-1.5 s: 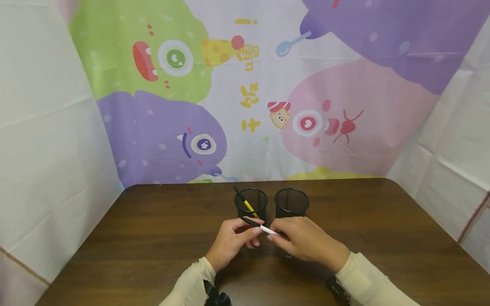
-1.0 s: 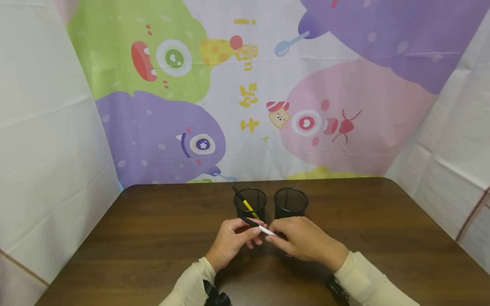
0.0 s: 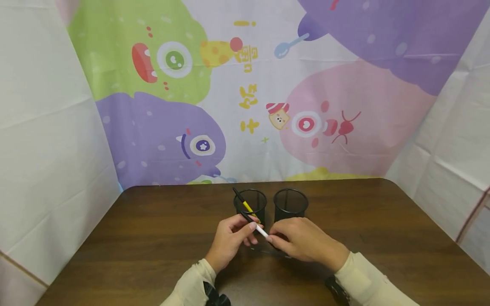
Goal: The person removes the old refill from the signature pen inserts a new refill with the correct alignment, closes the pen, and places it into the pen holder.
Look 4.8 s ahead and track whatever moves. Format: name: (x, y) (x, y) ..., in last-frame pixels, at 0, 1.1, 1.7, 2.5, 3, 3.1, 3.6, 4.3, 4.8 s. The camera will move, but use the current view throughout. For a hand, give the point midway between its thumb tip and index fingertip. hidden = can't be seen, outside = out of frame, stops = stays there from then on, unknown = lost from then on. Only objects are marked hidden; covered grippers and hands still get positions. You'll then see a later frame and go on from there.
black and white pen: (260, 229) (253, 232) (249, 231) (244, 225) (237, 206) (238, 206) (231, 193) (233, 191) (237, 192)
left hand: (254, 219) (249, 216) (245, 214) (242, 208) (234, 191) (235, 190) (224, 184) (225, 183) (232, 183)

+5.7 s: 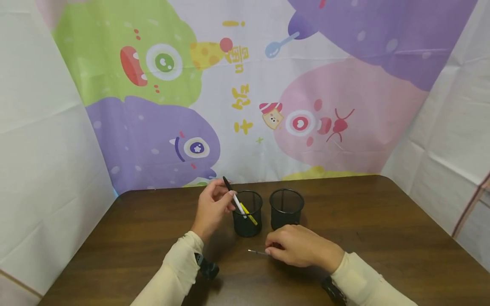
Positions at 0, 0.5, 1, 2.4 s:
black and white pen: (236, 200) (240, 202) (243, 207) (242, 208)
left hand: (232, 187) (234, 193) (236, 197) (241, 199)

